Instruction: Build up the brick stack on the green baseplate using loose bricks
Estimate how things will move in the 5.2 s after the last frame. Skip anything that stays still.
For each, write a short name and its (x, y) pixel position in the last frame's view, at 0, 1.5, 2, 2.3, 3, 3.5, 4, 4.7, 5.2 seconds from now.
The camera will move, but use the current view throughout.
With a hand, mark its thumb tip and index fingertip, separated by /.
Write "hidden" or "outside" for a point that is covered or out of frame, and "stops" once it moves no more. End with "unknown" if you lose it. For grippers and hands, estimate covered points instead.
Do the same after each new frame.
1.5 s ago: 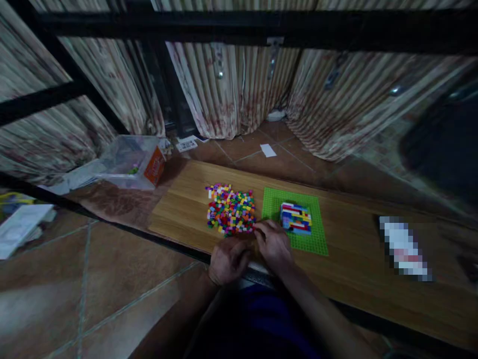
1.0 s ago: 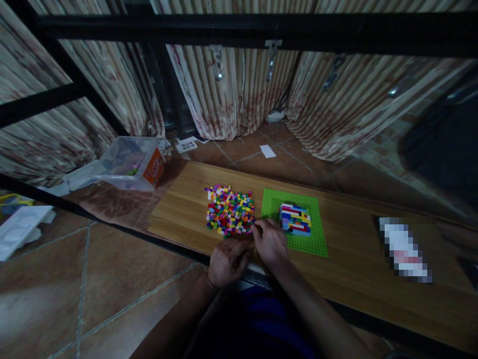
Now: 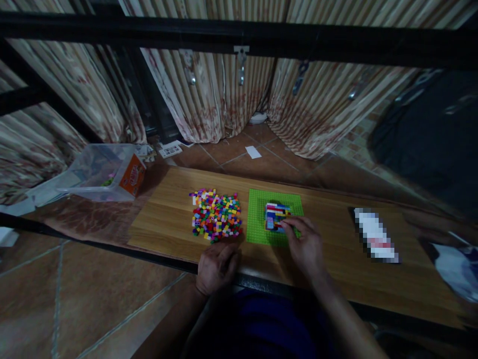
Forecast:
right hand: (284, 225)/(281, 223) (286, 221)/(287, 215) stops

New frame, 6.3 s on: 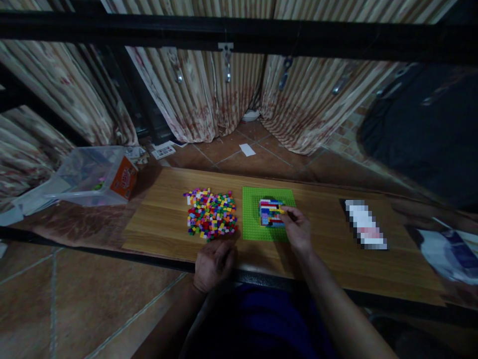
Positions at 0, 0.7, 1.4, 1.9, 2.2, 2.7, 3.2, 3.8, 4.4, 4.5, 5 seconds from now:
right hand: (280, 213)/(280, 210) (252, 231)/(246, 227) (237, 232)/(233, 230) stops

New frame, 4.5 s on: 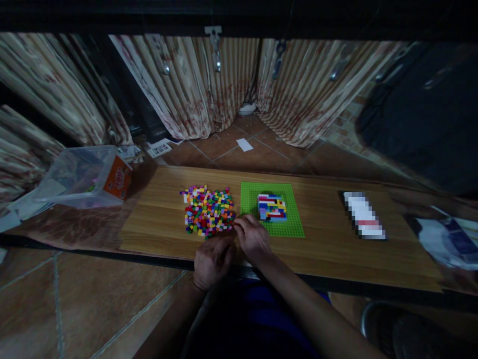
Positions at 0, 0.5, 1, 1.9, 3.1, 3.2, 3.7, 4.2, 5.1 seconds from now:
small red brick: (233, 224) (233, 225) (237, 226) (274, 210) (278, 206) (278, 206) (276, 206) hidden hidden
right hand: (236, 226)/(232, 225) (236, 226)/(232, 227) (241, 228)/(235, 229) (277, 211)/(273, 211) (277, 207)/(279, 205) (276, 208)/(279, 205) (275, 208)/(277, 205) (275, 208)/(276, 205) (227, 217)/(223, 215)

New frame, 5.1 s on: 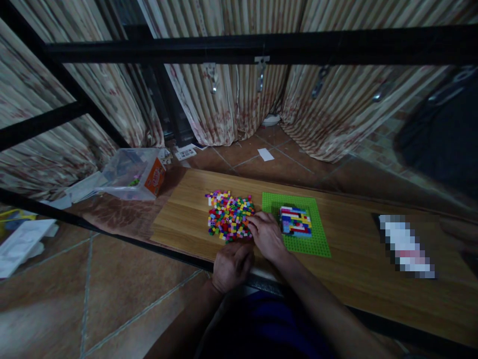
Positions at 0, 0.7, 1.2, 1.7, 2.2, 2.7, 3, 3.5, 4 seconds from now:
small red brick: (247, 221) (257, 229) (298, 235) (311, 228) stops
right hand: (249, 223)/(245, 221) (260, 229)/(255, 229) (300, 240)/(296, 237) (313, 230)/(309, 228) (311, 228)/(309, 224) stops

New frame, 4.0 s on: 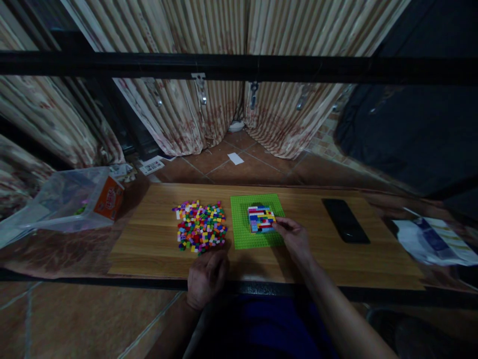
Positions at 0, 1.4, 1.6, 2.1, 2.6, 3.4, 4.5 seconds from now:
small pinkish-red brick: hidden hidden hidden hidden (220, 243) (224, 243) (271, 223)
right hand: (272, 224)/(274, 220) (277, 215)/(276, 217) (278, 220)/(276, 220) (237, 248)/(229, 246) (224, 248)/(218, 248) (229, 243)/(224, 247) (273, 225)/(271, 224)

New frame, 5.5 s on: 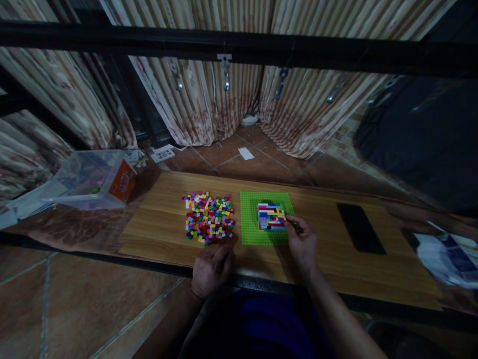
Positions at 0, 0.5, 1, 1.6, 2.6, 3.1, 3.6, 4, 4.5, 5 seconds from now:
right hand: (286, 222)/(286, 219) (284, 220)/(284, 216) (284, 220)/(283, 217) (285, 221)/(283, 217) (283, 217)/(282, 216) (283, 219)/(282, 220) (284, 219)/(282, 219) (287, 219)/(286, 219) (234, 236)/(230, 236) (234, 238)/(230, 241)

